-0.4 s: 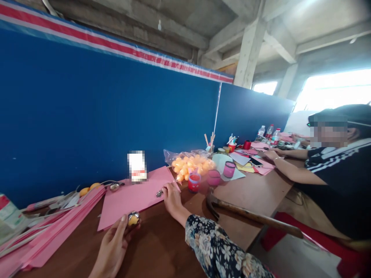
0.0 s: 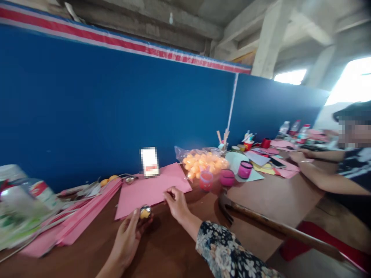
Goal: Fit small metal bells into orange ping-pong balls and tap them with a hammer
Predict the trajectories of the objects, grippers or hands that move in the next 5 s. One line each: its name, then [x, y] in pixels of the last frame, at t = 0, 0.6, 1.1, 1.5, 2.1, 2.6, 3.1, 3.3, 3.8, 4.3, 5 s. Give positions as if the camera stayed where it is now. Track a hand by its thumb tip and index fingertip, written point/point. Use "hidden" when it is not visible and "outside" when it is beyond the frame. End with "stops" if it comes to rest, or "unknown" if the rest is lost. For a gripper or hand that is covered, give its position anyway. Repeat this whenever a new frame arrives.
right hand: [166, 193]/[164, 194] [154, 208]/[155, 205] [153, 207]/[154, 207] [149, 214]/[149, 214] [149, 213]/[149, 215] [149, 213]/[150, 215] [152, 209]/[153, 211] [152, 209]/[154, 210] [151, 210]/[151, 212] stops

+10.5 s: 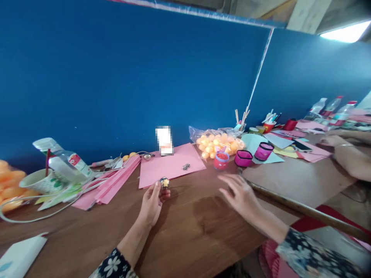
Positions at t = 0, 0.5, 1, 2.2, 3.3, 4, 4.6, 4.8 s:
small orange ball with silver metal shell: [165, 183] [166, 182] [172, 185] [170, 188] [171, 190] [170, 189] stops
claw hammer with wooden handle: [290, 205] [265, 192] [249, 206] hidden [196, 207] stops
left hand: [161, 183]/[164, 183] [161, 185]/[163, 176] [168, 189]/[171, 181] [171, 192]/[171, 180] [176, 196]/[172, 181] [170, 193]/[170, 182] [169, 192]/[168, 184] [170, 193]/[169, 185]
right hand: [224, 188]/[219, 178] [259, 192]/[257, 186] [255, 209]/[252, 206] unknown

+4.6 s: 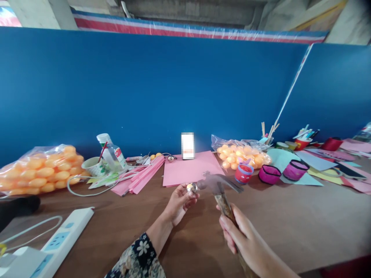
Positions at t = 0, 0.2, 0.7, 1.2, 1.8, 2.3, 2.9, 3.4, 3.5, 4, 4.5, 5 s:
small orange ball with silver metal shell: [192, 188] [191, 190] [193, 189] [192, 187] [191, 188] [192, 189] [196, 191] [197, 191] [197, 190] [197, 195] [198, 199] [194, 194]
left hand: [193, 193]/[191, 186] [193, 194]/[192, 187] [192, 191]/[195, 183] [190, 189]/[190, 190] [193, 191]/[191, 187] [195, 195]/[190, 187] [196, 196]/[193, 185] [193, 192]/[195, 182] [193, 192]/[195, 182] [195, 195]/[196, 183] [195, 197]/[198, 186] [189, 192]/[194, 185]
right hand: [222, 216]/[219, 214] [221, 216]/[218, 217] [221, 218]/[218, 220] [221, 218]/[218, 218] [222, 221]/[220, 225] [221, 221]/[219, 224] [224, 218]/[222, 220] [225, 216]/[221, 216] [225, 216]/[221, 215] [226, 214]/[222, 213] [225, 215]/[222, 217] [226, 217]/[223, 217]

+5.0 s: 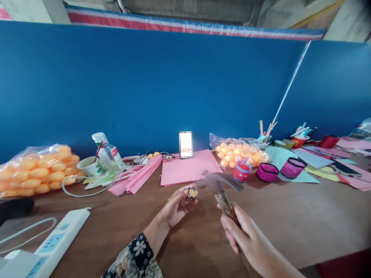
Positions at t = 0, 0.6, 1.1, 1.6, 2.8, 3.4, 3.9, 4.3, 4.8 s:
claw hammer with wooden handle: [225, 204] [223, 204] [223, 205] [272, 210] [293, 207] [301, 212] stops
left hand: [188, 191]/[192, 184] [191, 192]/[192, 186] [193, 196]/[191, 188] [191, 190]/[190, 185] [190, 190]/[189, 186] [186, 186]/[187, 185] stops
right hand: [224, 215]/[221, 216] [221, 217]/[218, 216] [222, 219]/[220, 222] [266, 215]/[263, 209] [286, 206]/[279, 197] [208, 175]/[205, 173] [202, 174]/[201, 175] [206, 171]/[204, 174] [203, 172]/[204, 173]

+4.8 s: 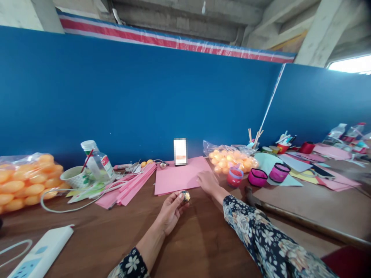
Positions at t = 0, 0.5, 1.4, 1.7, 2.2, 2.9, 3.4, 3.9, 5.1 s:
small orange ball with silver metal shell: [185, 196] [185, 196] [186, 196] [185, 196] [184, 194] [182, 189] [183, 186] [185, 187] [186, 187]
left hand: [183, 195]/[183, 194] [183, 196]/[184, 194] [183, 196]/[184, 194] [183, 195]/[184, 194] [180, 193]/[182, 189] [184, 190]/[179, 183] [183, 188]/[180, 182] [187, 191]/[182, 182] [188, 192]/[183, 182]
right hand: [198, 179]/[199, 181] [207, 174]/[203, 173] [207, 176]/[207, 178] [206, 175]/[205, 176] [190, 187]/[190, 190] [191, 189]/[189, 190] [193, 186]/[192, 188] [192, 187]/[192, 188] [191, 187]/[190, 190]

